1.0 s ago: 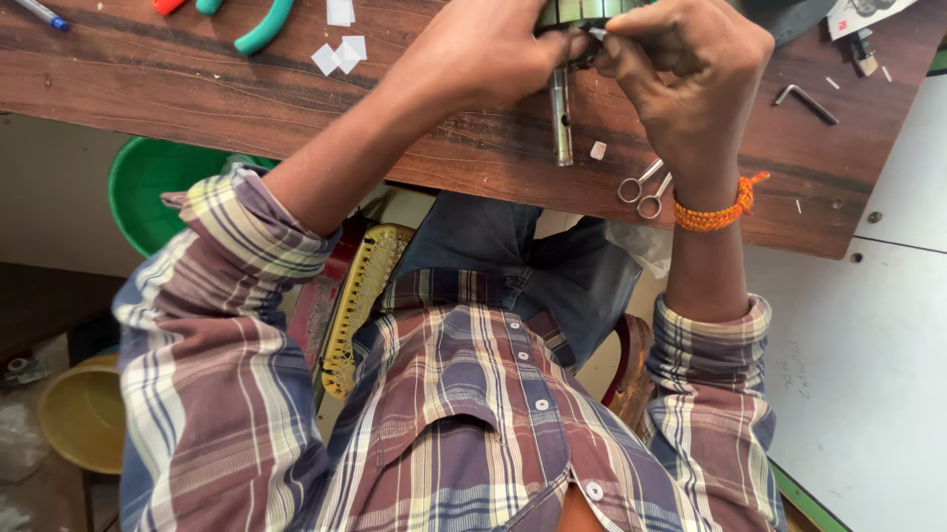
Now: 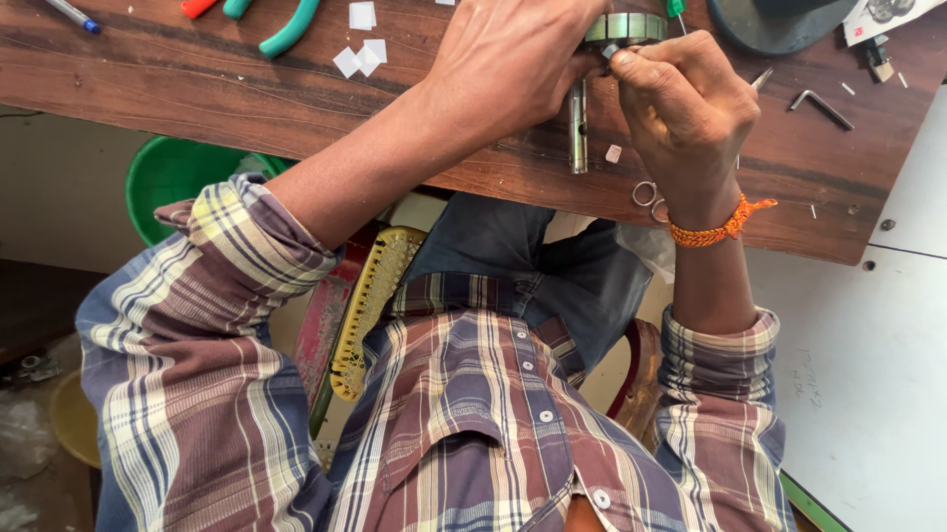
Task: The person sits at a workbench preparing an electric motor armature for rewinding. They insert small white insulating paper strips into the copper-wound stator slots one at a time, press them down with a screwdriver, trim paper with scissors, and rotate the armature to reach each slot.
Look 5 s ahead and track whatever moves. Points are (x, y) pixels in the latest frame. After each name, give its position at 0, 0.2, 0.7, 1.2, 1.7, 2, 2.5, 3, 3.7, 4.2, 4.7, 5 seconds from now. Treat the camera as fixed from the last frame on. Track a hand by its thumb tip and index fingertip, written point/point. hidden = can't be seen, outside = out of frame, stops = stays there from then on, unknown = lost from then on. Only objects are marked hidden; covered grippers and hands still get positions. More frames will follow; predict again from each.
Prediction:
copper-wound motor armature with shaft: hidden hidden (611, 24) (621, 9) (612, 6) (590, 67) (592, 71) (591, 85) (591, 94) (582, 96) stops
small white insulating paper strip: (610, 50) (608, 48) (608, 45) (602, 61) (597, 76) (593, 86) (597, 90) (595, 104) hidden hidden hidden hidden
right hand: (620, 66)/(622, 64) (620, 61)/(621, 58) (626, 63)/(615, 58) (620, 46)/(615, 33) (615, 42)/(619, 35) (590, 96)/(635, 24) (588, 102)/(623, 31) (589, 105)/(614, 57) (594, 114)/(624, 69) (598, 120)/(624, 80) (590, 125)/(616, 81) (590, 127)/(620, 84)

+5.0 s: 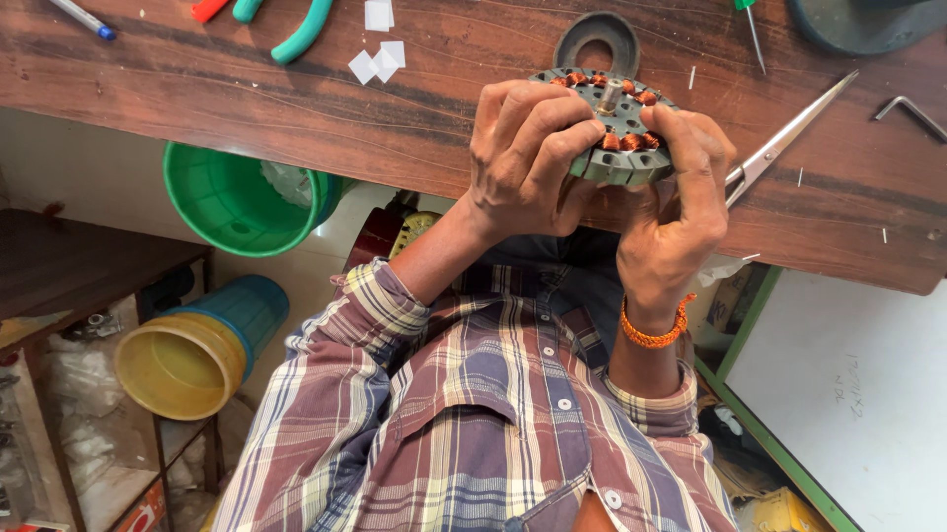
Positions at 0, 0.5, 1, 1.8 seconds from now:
copper-wound motor armature with shaft: (607, 123) (609, 125) (607, 113) (613, 103)
left hand: (607, 165)/(594, 126) (605, 173)/(606, 129) (614, 179)/(614, 111) (615, 162)/(614, 103)
right hand: (617, 169)/(657, 115) (615, 175)/(665, 113) (623, 161)/(678, 104) (649, 140)/(717, 76)

